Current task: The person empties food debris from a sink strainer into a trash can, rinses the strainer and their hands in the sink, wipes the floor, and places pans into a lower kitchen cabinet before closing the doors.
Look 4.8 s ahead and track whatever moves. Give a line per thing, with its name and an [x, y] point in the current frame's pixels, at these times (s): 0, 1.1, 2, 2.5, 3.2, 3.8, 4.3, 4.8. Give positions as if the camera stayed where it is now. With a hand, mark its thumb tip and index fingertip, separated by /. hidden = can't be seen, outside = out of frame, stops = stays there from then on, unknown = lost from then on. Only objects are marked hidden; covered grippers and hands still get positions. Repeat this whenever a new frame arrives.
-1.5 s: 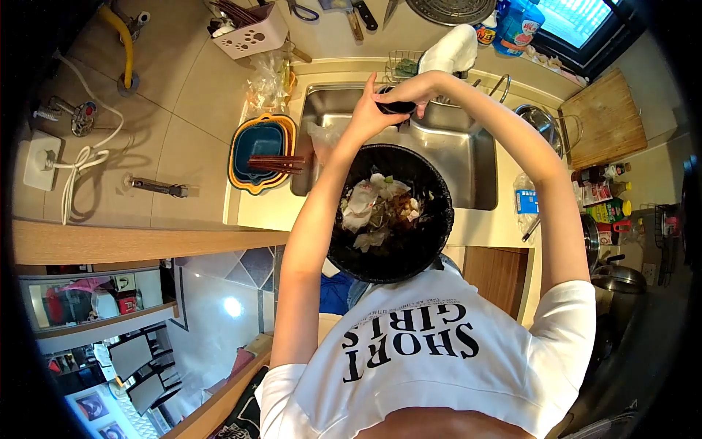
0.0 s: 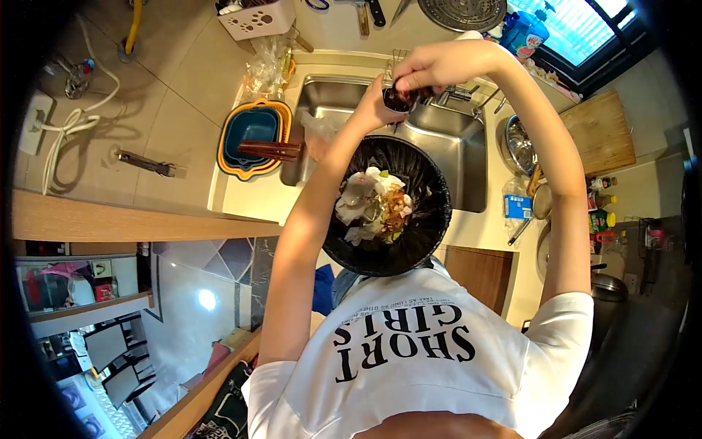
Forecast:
perforated metal sink strainer: [397, 100] [401, 98] [398, 97] [402, 100] [400, 99] [403, 96] [406, 93] [412, 104]
left hand: [410, 118]/[407, 85] [411, 115]/[385, 68] [408, 118]/[389, 68] [411, 119]/[390, 70] [408, 118]/[387, 70] [409, 114]/[395, 63] [407, 110]/[401, 62] [411, 117]/[411, 68]
right hand: [402, 90]/[406, 92] [421, 96]/[411, 97] [399, 112]/[391, 104] [401, 109]/[404, 111] [402, 103]/[405, 106] [424, 204]/[406, 196] [441, 161]/[424, 151] [421, 93]/[423, 81]

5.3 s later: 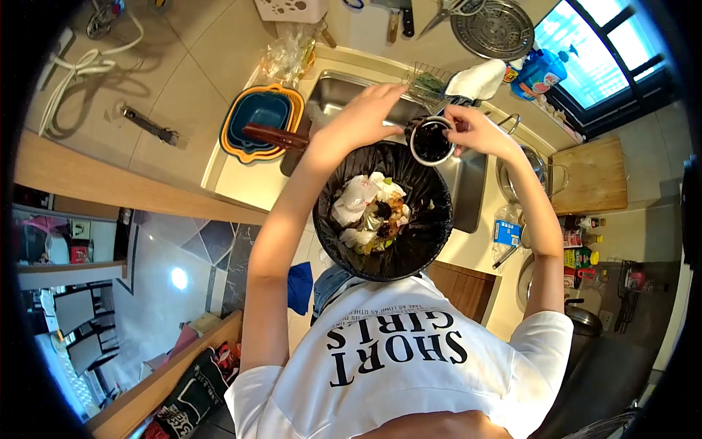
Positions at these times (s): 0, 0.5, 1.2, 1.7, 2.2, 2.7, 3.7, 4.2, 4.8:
perforated metal sink strainer: [431, 140] [379, 240] [377, 213] [376, 213] [380, 215] [378, 217] [381, 250] [380, 241] [379, 227]
left hand: [396, 128]/[405, 85] [328, 211]/[317, 186] [325, 213]/[308, 177] [326, 210]/[307, 178] [327, 210]/[307, 177] [326, 209]/[306, 177] [323, 211]/[310, 178] [327, 210]/[315, 173] [360, 218]/[358, 200]
right hand: [448, 138]/[456, 131] [397, 241]/[387, 236] [405, 220]/[395, 218] [400, 221]/[390, 216] [401, 227]/[394, 223] [399, 219]/[400, 214] [395, 245]/[391, 243] [363, 242]/[364, 237] [380, 212]/[386, 212]

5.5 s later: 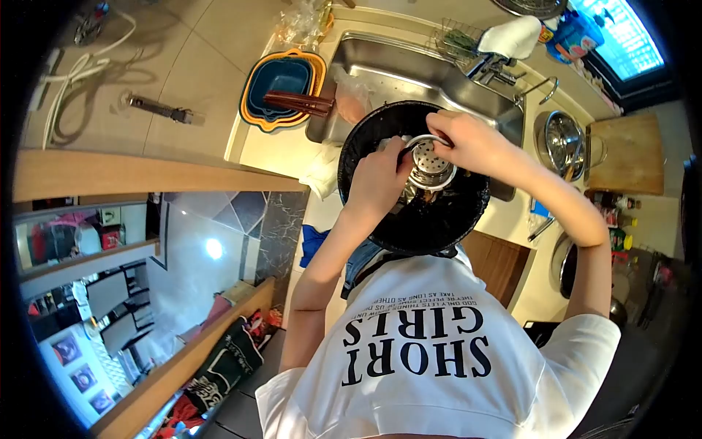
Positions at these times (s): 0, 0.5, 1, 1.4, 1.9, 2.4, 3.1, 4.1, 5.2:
perforated metal sink strainer: [429, 164] [421, 152] [425, 156] [421, 145] [409, 147] [431, 126] [421, 123] [421, 110] [411, 130]
left hand: [409, 154]/[401, 154] [396, 141]/[393, 148] [408, 144]/[406, 142] [413, 151]/[413, 132] [405, 155]/[394, 116] [424, 172]/[422, 141] [410, 144]/[418, 137] [414, 120]/[417, 111] [396, 148]/[393, 112]
right hand: [437, 143]/[447, 133] [446, 142]/[429, 117] [441, 146]/[436, 134] [443, 171]/[426, 154] [429, 177]/[425, 117] [448, 129]/[443, 95] [444, 131]/[436, 94] [441, 112]/[434, 79] [431, 143]/[419, 95]

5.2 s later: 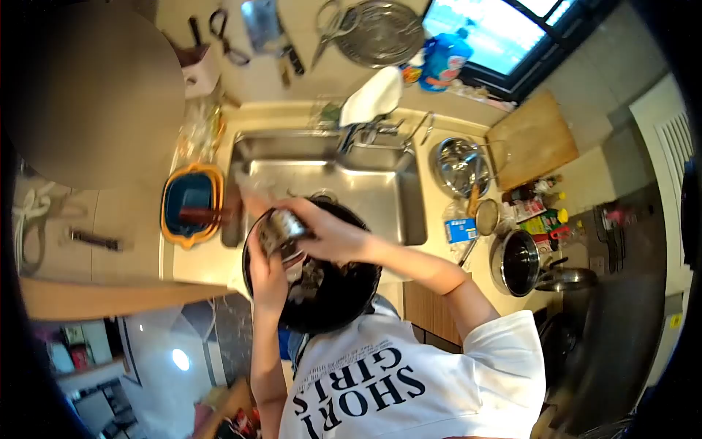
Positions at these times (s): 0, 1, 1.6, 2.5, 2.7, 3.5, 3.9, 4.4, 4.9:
perforated metal sink strainer: [283, 232] [289, 258] [282, 262] [274, 281] [267, 290] [228, 406] [248, 411] [271, 402] [249, 367]
round trash can with black liner: [314, 266] [314, 266] [314, 266] [314, 266] [314, 266] [267, 360] [265, 362] [255, 305] hidden
left hand: [277, 250]/[267, 219] [295, 256]/[251, 236] [287, 258]/[261, 235] [263, 276]/[259, 257] [261, 285]/[256, 267] [215, 403]/[211, 386] [240, 413]/[239, 412] [267, 399]/[269, 397] [244, 359]/[247, 354]
right hand: [302, 238]/[278, 202] [320, 270]/[301, 225] [306, 273]/[294, 265] [327, 272]/[315, 265] [334, 266]/[307, 251] [304, 349]/[304, 336] [265, 349]/[271, 344] [268, 310]/[271, 307] [281, 349]/[280, 351]

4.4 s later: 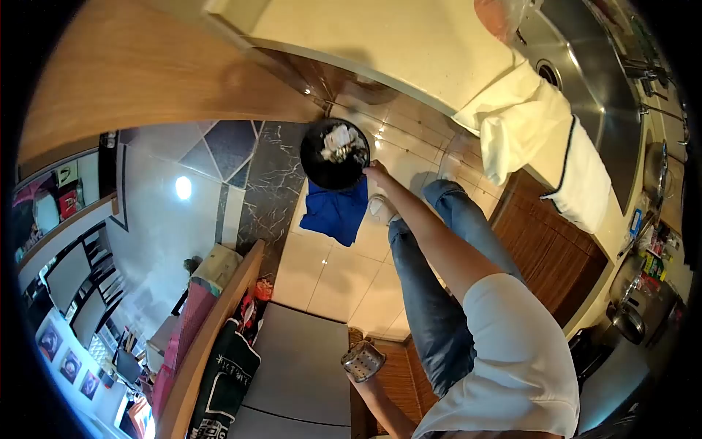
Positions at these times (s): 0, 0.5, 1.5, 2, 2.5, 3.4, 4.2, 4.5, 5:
perforated metal sink strainer: [363, 360] [399, 339] [613, 78] [610, 87] [596, 76] [607, 98] [616, 98] [611, 92] [549, 80]
left hand: [359, 356]/[356, 347] [401, 322]/[401, 302] [615, 79]/[600, 61] [600, 81]/[590, 76] [601, 71]/[595, 58] [606, 77]/[600, 90] [603, 92]/[601, 85] [601, 89]/[599, 79] [572, 68]/[560, 60]
right hand: [361, 170]/[367, 166] [426, 274]/[413, 273] [657, 93]/[652, 89] [619, 70]/[610, 68] [606, 97]/[599, 86] [613, 107]/[612, 108] [623, 115]/[623, 91] [618, 114]/[618, 91] [560, 85]/[559, 73]

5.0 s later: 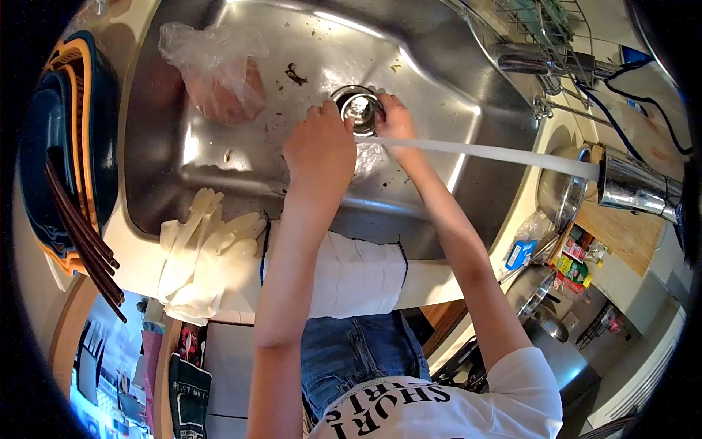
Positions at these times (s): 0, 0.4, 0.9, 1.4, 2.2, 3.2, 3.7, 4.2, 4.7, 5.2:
chrome pull-out faucet spray head: [637, 188] [637, 188] [639, 173] outside [360, 41] [386, 111] [456, 173] [511, 202] [506, 103] [443, 139]
left hand: [345, 121]/[326, 113] [330, 116]/[315, 113] [391, 131]/[393, 118] [371, 144]/[362, 129] [385, 152]/[377, 137] [409, 174]/[401, 140] [429, 273]/[441, 249] [419, 257]/[411, 245] [414, 243]/[407, 228] [387, 213]/[386, 212]
right hand: [380, 112]/[377, 96] [369, 115]/[364, 93] [619, 183]/[619, 139] outside [320, 55]/[332, 16] [342, 137]/[342, 95] [424, 194]/[430, 155] [488, 204]/[501, 186] [482, 96]/[493, 85] [410, 142]/[417, 108]

